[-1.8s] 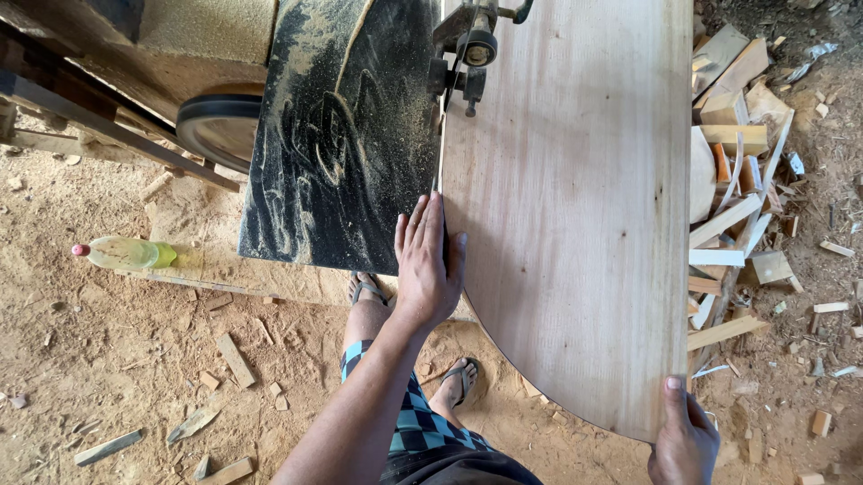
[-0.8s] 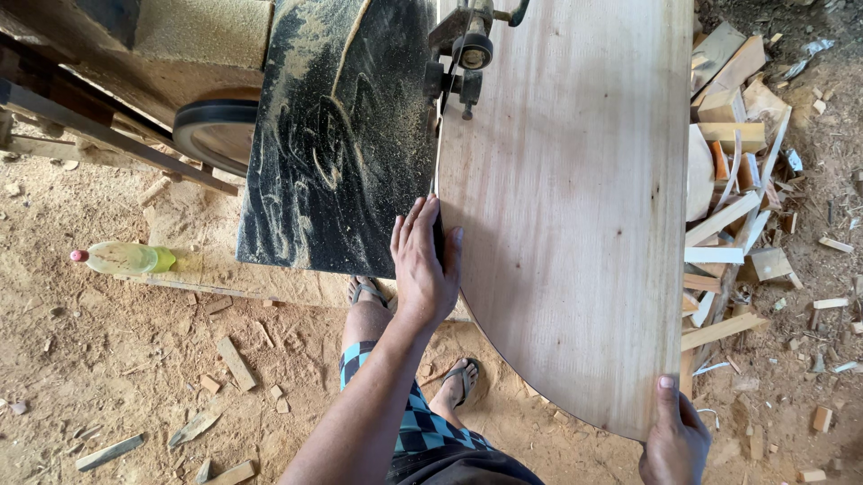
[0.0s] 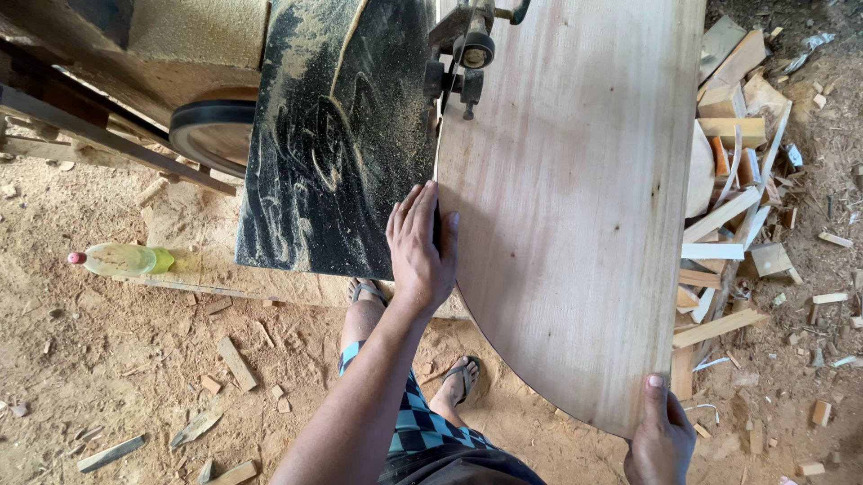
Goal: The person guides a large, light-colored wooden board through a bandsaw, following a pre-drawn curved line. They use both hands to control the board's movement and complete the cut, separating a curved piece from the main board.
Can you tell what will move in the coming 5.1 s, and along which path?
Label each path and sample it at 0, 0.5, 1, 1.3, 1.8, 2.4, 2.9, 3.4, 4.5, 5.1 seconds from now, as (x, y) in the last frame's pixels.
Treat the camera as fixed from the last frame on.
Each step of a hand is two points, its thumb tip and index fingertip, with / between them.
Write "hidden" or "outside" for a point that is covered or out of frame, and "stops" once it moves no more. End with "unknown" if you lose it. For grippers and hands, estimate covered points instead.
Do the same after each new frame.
semicircular light wooden board: (572, 181) (571, 177) (572, 177) (572, 174) (570, 172) (572, 168) (570, 167) (570, 164) (569, 161) (569, 156)
left hand: (450, 214)/(430, 184) (448, 203)/(430, 173) (447, 198)/(430, 168) (447, 196)/(429, 167) (447, 194)/(428, 165) (449, 191)/(430, 160) (450, 190)/(432, 159) (449, 189)/(430, 158) (456, 236)/(432, 200) (455, 226)/(433, 191)
right hand: (657, 381)/(647, 381) (650, 378)/(637, 378) (648, 380)/(636, 377) (648, 376)/(636, 379) (650, 372)/(635, 372) (653, 370)/(638, 370) (654, 367)/(641, 364) (654, 366)/(641, 364) (651, 358)/(637, 357) (646, 356)/(632, 355)

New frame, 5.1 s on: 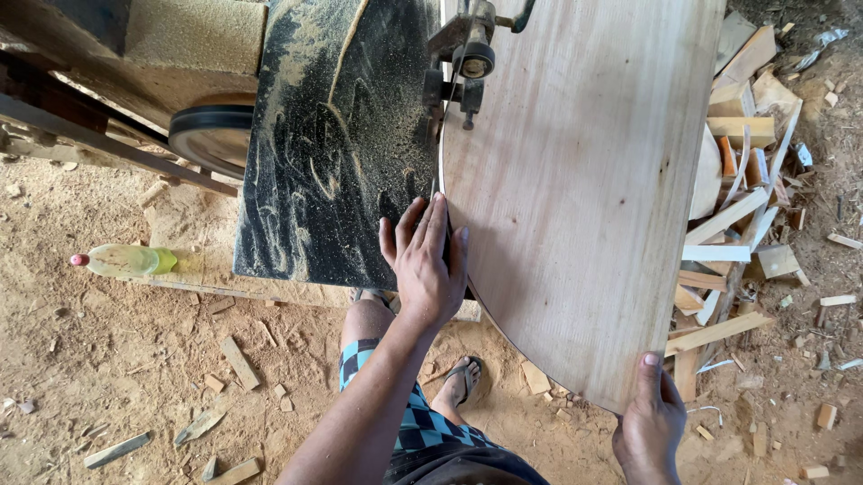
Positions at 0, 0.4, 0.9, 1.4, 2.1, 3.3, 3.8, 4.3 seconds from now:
semicircular light wooden board: (577, 158) (577, 155) (595, 186) (568, 241) (590, 267) outside (640, 344) (603, 298)
left hand: (460, 229)/(438, 194) (460, 224)/(438, 189) (463, 259)/(443, 219) (452, 332)/(450, 305) (475, 332)/(475, 320) outside (116, 10)/(144, 30) (336, 286)/(340, 298)
right hand: (652, 360)/(638, 357) (645, 355)/(635, 352) (636, 411)/(624, 405) (636, 465)/(640, 460) (606, 469)/(603, 472) outside outside outside

